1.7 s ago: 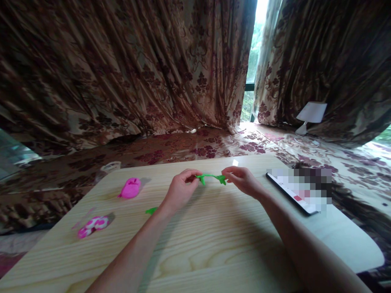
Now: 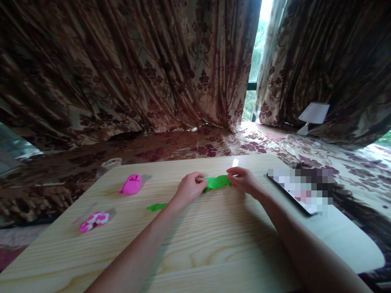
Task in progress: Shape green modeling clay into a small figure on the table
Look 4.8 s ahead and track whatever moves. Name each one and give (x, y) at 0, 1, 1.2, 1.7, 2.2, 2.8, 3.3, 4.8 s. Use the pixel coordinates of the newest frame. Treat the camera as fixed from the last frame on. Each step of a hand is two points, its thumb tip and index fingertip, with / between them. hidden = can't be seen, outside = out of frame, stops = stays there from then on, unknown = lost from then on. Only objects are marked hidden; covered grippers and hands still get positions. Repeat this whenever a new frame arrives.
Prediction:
green clay figure with legs: (218, 182) (250, 164) (251, 166) (252, 166) (251, 165) (251, 165) (252, 163) (200, 185)
left hand: (208, 182)/(207, 178) (244, 160)/(243, 160) (245, 165)/(243, 162) (244, 165)/(244, 162) (245, 164)/(245, 161) (244, 162)/(242, 162) (248, 161)/(245, 163) (188, 182)/(194, 183)
right hand: (227, 178)/(226, 173) (260, 161)/(257, 158) (262, 163)/(257, 160) (262, 163)/(257, 161) (261, 162)/(257, 160) (261, 162)/(257, 160) (259, 159)/(257, 159) (211, 181)/(210, 188)

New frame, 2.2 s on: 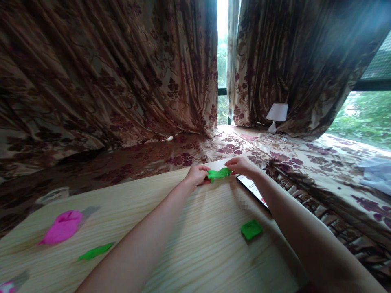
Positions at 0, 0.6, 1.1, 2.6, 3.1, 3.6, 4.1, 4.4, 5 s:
green clay figure with legs: (219, 174) (219, 174) (219, 172) (150, 214) (154, 215) (153, 214) (156, 219) (159, 222) (145, 228)
left hand: (212, 174)/(212, 171) (210, 173)/(209, 172) (214, 171)/(211, 173) (127, 216)/(141, 213) (131, 217)/(145, 213) (131, 218)/(142, 215) (137, 220)/(141, 220) (136, 223)/(144, 218) (138, 228)/(147, 223)
right hand: (229, 169)/(225, 167) (229, 168)/(225, 166) (226, 166)/(225, 165) (161, 207)/(162, 216) (166, 205)/(168, 213) (167, 205)/(167, 210) (171, 205)/(171, 209) (177, 204)/(175, 203) (141, 237)/(147, 232)

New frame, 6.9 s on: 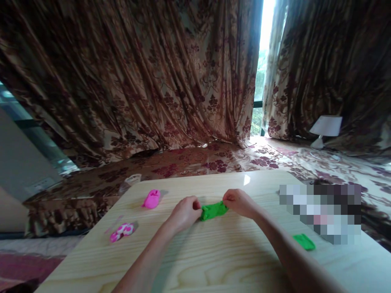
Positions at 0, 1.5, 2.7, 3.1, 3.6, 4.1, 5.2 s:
green clay figure with legs: (214, 211) (261, 181) stops
rectangular green clay piece: (304, 242) (304, 242) (262, 190) stops
left hand: (200, 212)/(201, 211) (250, 180)/(250, 177) (260, 192)/(260, 187) (257, 191)/(258, 189) (261, 191)/(261, 191) (263, 192)/(261, 192) (248, 180)/(248, 181)
right hand: (226, 202)/(224, 203) (286, 184)/(278, 182) (268, 189)/(267, 187) (270, 191)/(268, 189) (271, 189)/(268, 191) (270, 192)/(268, 193) (275, 178)/(270, 176)

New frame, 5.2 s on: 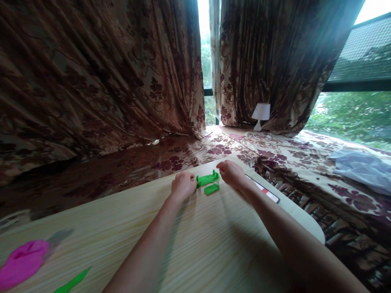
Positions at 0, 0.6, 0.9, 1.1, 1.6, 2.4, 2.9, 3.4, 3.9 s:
green clay figure with legs: (208, 179) (206, 177) (206, 170) (206, 169) (207, 176) (210, 180) stops
left hand: (195, 181)/(197, 182) (196, 179)/(198, 176) (196, 172)/(197, 169) (196, 170)/(198, 169) (199, 176)/(200, 171) (201, 180)/(201, 177) (202, 178)/(201, 175) (198, 178)/(198, 177) (196, 181)/(202, 173)
right hand: (222, 171)/(218, 171) (218, 171)/(216, 171) (218, 166)/(215, 166) (218, 164)/(216, 166) (218, 170)/(215, 168) (219, 173)/(218, 175) (217, 172)/(215, 170) (217, 172)/(215, 171) (224, 174)/(216, 169)

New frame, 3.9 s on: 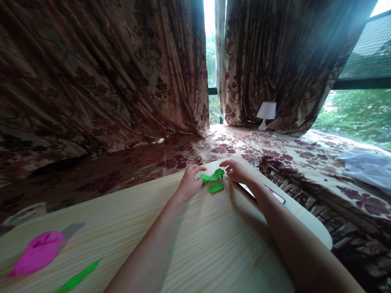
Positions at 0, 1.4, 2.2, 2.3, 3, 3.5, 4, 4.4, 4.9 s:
green clay figure with legs: (212, 177) (212, 178) (211, 178) (212, 177) (220, 174) (216, 177) (209, 179) stops
rectangular green clay piece: (216, 188) (216, 188) (216, 188) (216, 188) (216, 188) (216, 188) (214, 191) (193, 189) (191, 198)
left hand: (200, 179)/(206, 170) (202, 178)/(202, 176) (205, 176)/(207, 171) (206, 177)/(208, 172) (221, 182)/(223, 180) (209, 176)/(213, 174) (206, 191)/(208, 186) (193, 188)/(195, 188) (187, 193)/(187, 197)
right hand: (228, 172)/(220, 167) (224, 171)/(221, 169) (217, 172)/(216, 169) (219, 171)/(217, 170) (227, 175)/(225, 176) (225, 175)/(223, 173) (219, 186)/(220, 187) (198, 185)/(199, 183) (190, 193)/(191, 200)

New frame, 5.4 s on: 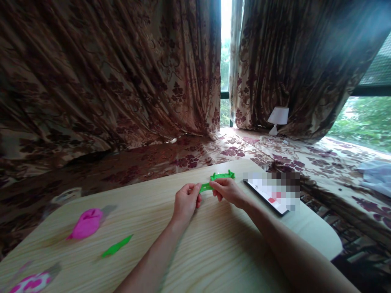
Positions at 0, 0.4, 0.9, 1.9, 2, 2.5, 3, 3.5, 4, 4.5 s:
rectangular green clay piece: (205, 187) (207, 196) (207, 198) (207, 198) (207, 198) (204, 198) (166, 220) (175, 198) (180, 208) (169, 213)
thin green clay strip: (117, 246) (117, 246) (117, 246) (117, 246) (117, 246) (120, 244) (123, 242) (168, 208) (172, 217) (166, 217)
left hand: (202, 185)/(201, 191) (202, 194)/(201, 200) (223, 172)/(224, 174) (231, 169)/(232, 170) (234, 169)/(234, 170) (183, 190)/(187, 192) (113, 254)/(115, 250) (159, 207)/(168, 206) (170, 217)/(176, 212) (164, 211)/(170, 207)
right hand: (212, 182)/(214, 194) (239, 168)/(234, 167) (237, 175)/(226, 169) (235, 174)/(235, 176) (234, 173)/(234, 175) (214, 192)/(215, 192) (159, 219)/(157, 215) (174, 198)/(173, 194) (174, 213)/(170, 212) (169, 215)/(162, 212)

